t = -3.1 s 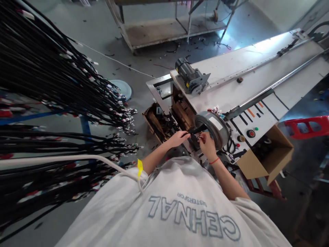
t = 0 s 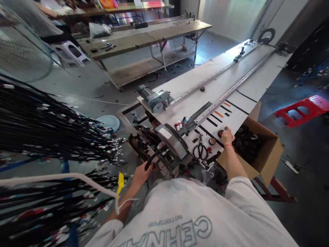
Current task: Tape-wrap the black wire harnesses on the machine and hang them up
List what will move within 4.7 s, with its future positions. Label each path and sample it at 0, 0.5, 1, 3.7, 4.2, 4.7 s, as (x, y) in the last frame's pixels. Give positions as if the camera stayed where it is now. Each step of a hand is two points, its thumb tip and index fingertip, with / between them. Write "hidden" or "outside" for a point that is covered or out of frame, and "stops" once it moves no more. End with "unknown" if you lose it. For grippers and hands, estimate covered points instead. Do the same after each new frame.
black wire harness: (153, 158) (145, 168) hidden (153, 159) (160, 153) (153, 159)
left hand: (152, 164)/(152, 167) (138, 182)/(133, 188) unknown
right hand: (224, 132)/(226, 127) (205, 148)/(204, 142) (211, 146)/(223, 151) (213, 146)/(221, 151) stops

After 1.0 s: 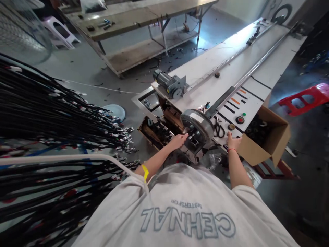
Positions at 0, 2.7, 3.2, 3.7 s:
black wire harness: hidden (179, 143) (186, 138) (176, 144)

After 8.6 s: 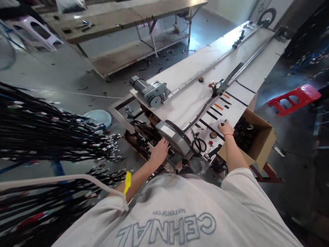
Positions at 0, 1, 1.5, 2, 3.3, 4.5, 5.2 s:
black wire harness: (196, 118) (197, 116) (196, 116) (191, 114) (196, 112) (199, 110) (193, 112)
left hand: (167, 147)/(170, 142) (159, 161)/(159, 160) (161, 151)/(162, 154) (155, 145)/(158, 146) (155, 167)/(156, 169) (158, 164)/(157, 165) (150, 161)/(151, 164)
right hand: (220, 124)/(226, 121) (219, 125)/(227, 121) (202, 137)/(201, 130) (166, 146)/(165, 146) unknown

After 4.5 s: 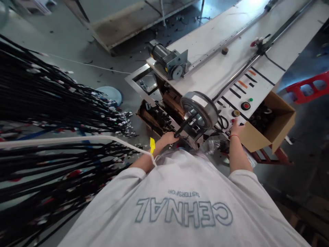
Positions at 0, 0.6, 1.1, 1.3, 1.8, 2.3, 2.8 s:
left hand: (179, 138)/(177, 139) (175, 133)/(175, 137) (184, 128)/(182, 128) (181, 130)/(179, 130) (168, 142)/(164, 147) (164, 140)/(166, 144) (179, 133)/(180, 135)

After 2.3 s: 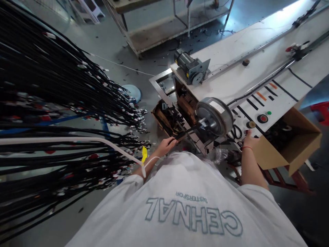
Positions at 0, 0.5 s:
left hand: (176, 141)/(177, 144) (191, 136)/(191, 138)

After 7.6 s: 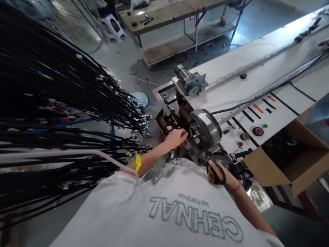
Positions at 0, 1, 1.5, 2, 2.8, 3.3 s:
black wire harness: (247, 102) (238, 103) (234, 103) (234, 103) (225, 103) (227, 109)
black scissors: (215, 169) (226, 163) (225, 162) (219, 160) (227, 137) (227, 137)
left hand: (189, 135)/(188, 134) (194, 145)/(193, 144) (172, 134)/(172, 128) (166, 122)/(165, 119) (182, 127)/(178, 136) (183, 144)/(181, 147)
right hand: (209, 160)/(211, 175) (218, 158)/(219, 171) (217, 155)/(219, 167) (213, 156)/(216, 166) (180, 131)/(183, 138) (183, 133)/(184, 141)

